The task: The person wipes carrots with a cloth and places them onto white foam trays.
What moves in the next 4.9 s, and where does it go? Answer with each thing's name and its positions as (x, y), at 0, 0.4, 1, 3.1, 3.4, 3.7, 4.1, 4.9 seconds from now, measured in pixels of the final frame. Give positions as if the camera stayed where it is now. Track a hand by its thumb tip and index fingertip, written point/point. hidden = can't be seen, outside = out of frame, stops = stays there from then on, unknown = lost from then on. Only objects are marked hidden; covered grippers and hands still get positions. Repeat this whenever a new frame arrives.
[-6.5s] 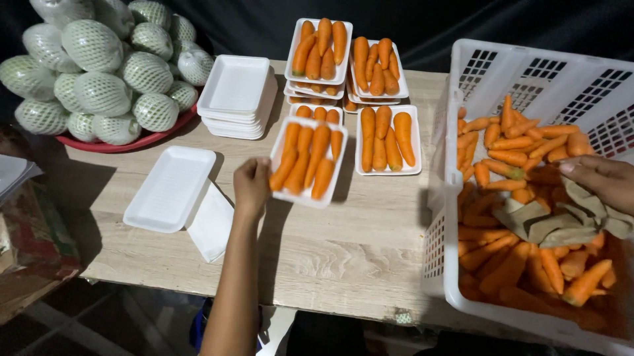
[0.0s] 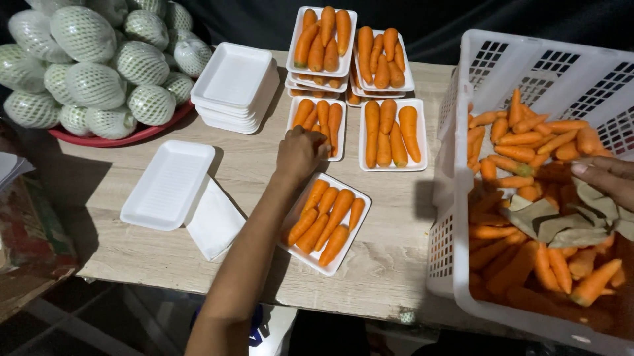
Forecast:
empty white foam tray: (232, 76) (232, 76) (232, 76) (234, 75) (235, 75) (231, 67) outside (605, 143)
beige cloth: hidden (564, 215) (562, 215) hidden hidden hidden (562, 215) outside
left hand: (326, 148)/(325, 139) (328, 150)/(322, 137) (296, 199)/(294, 205) (208, 90)/(188, 88) (203, 93)/(189, 97) (198, 81)/(182, 81) outside (626, 107)/(608, 98)

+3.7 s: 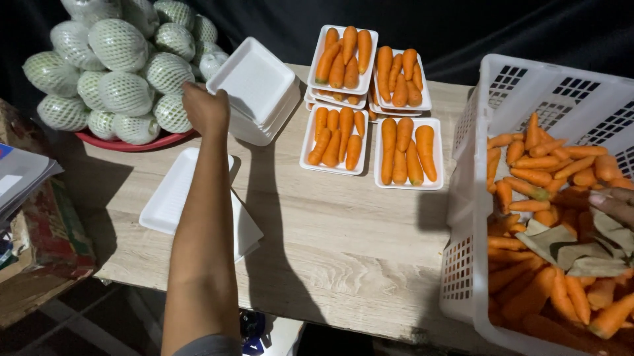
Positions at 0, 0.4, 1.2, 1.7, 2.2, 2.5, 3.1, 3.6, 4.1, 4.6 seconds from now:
empty white foam tray: (252, 80) (318, 10) (631, 177) outside outside outside outside outside outside outside
beige cloth: hidden (582, 245) outside outside outside (605, 171) outside (600, 179) outside outside
left hand: (218, 92)/(203, 91) (292, 14)/outside outside/(633, 130) outside outside (610, 113)/(610, 112) outside (605, 103)/(607, 87) outside outside

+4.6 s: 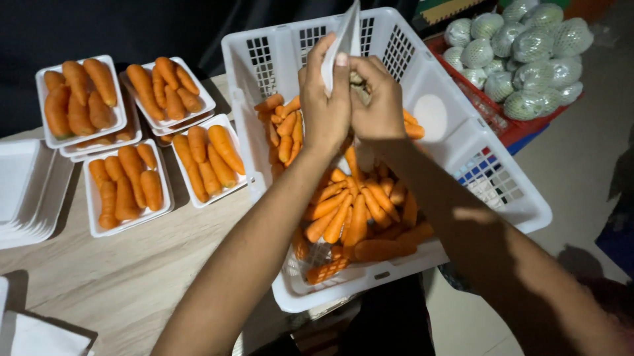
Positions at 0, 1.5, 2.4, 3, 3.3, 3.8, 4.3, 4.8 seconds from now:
empty white foam tray: (346, 47) (354, 86) (329, 72) (307, 34) (248, 100) (152, 261) (181, 271) (181, 271)
beige cloth: (361, 87) (367, 68) (324, 122) (349, 161) (356, 154) (356, 159) (355, 156) (385, 79)
left hand: (339, 59)/(334, 37) (322, 55)/(325, 55) (277, 54)/(292, 63) (224, 63)/(233, 58) (178, 152)/(186, 139) (125, 313)/(127, 307) (135, 323)/(100, 320) (357, 145)/(355, 140)
right hand: (348, 83)/(337, 62) (381, 80)/(370, 62) (325, 135)/(322, 133) (333, 165)/(331, 164) (349, 149)/(336, 134) (349, 154)/(340, 129) (350, 147)/(343, 129) (393, 64)/(393, 42)

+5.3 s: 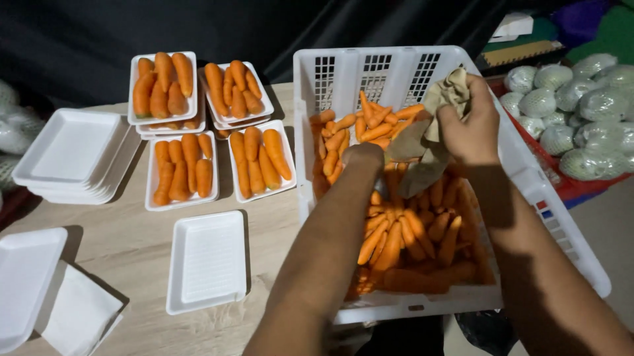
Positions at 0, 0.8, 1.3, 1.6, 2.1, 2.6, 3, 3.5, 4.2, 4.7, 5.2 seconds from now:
beige cloth: (432, 133) (432, 140) (446, 145) (433, 155) (413, 153) (423, 167) (422, 178) (415, 174) (424, 170) (409, 169) (418, 172)
single orange carrot: hidden hidden (440, 101) (428, 119) (403, 105) (422, 132) (436, 132) (418, 122) (426, 135) (413, 123) (428, 123)
left hand: (395, 158)/(392, 156) (409, 151)/(391, 145) (436, 116)/(433, 131) (431, 146)/(429, 144) (417, 137)/(402, 136) (434, 154)/(419, 150) (437, 165)/(432, 161) (430, 138)/(414, 131) (410, 149)/(419, 139) (414, 117)/(426, 100) (434, 143)/(434, 118)
right hand: (448, 108)/(456, 79) (444, 111)/(449, 93) (476, 96)/(474, 96) (461, 99)/(461, 106) (413, 110)/(413, 98) (419, 109)/(417, 101) (457, 92)/(438, 110) (429, 99)/(423, 90) (447, 105)/(436, 117) (410, 100)/(406, 107) (444, 99)/(448, 104)

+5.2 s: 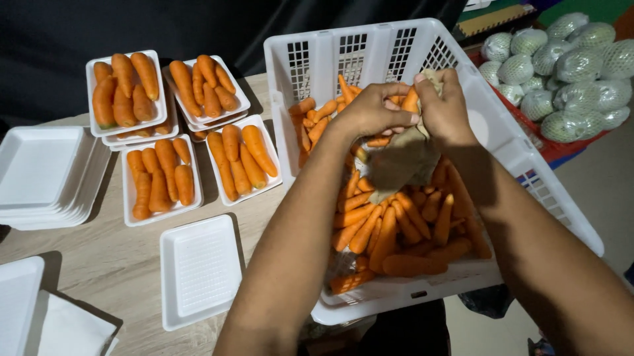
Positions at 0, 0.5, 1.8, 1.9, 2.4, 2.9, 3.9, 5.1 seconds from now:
single orange carrot: (410, 102) (401, 92) (405, 109) (402, 110) (420, 109) (411, 107) (408, 96) (407, 67)
left hand: (418, 122)/(416, 96) (401, 113)/(398, 90) (394, 109)/(412, 92) (394, 105)/(405, 92) (421, 105)/(414, 97) (408, 113)/(412, 95) (407, 106)/(418, 85) (409, 62)/(406, 49)
right hand: (423, 75)/(428, 80) (419, 72)/(411, 65) (424, 77)/(408, 92) (409, 77)/(400, 80) (432, 66)/(436, 91) (437, 62)/(426, 75) (427, 62)/(414, 82) (440, 57)/(401, 98)

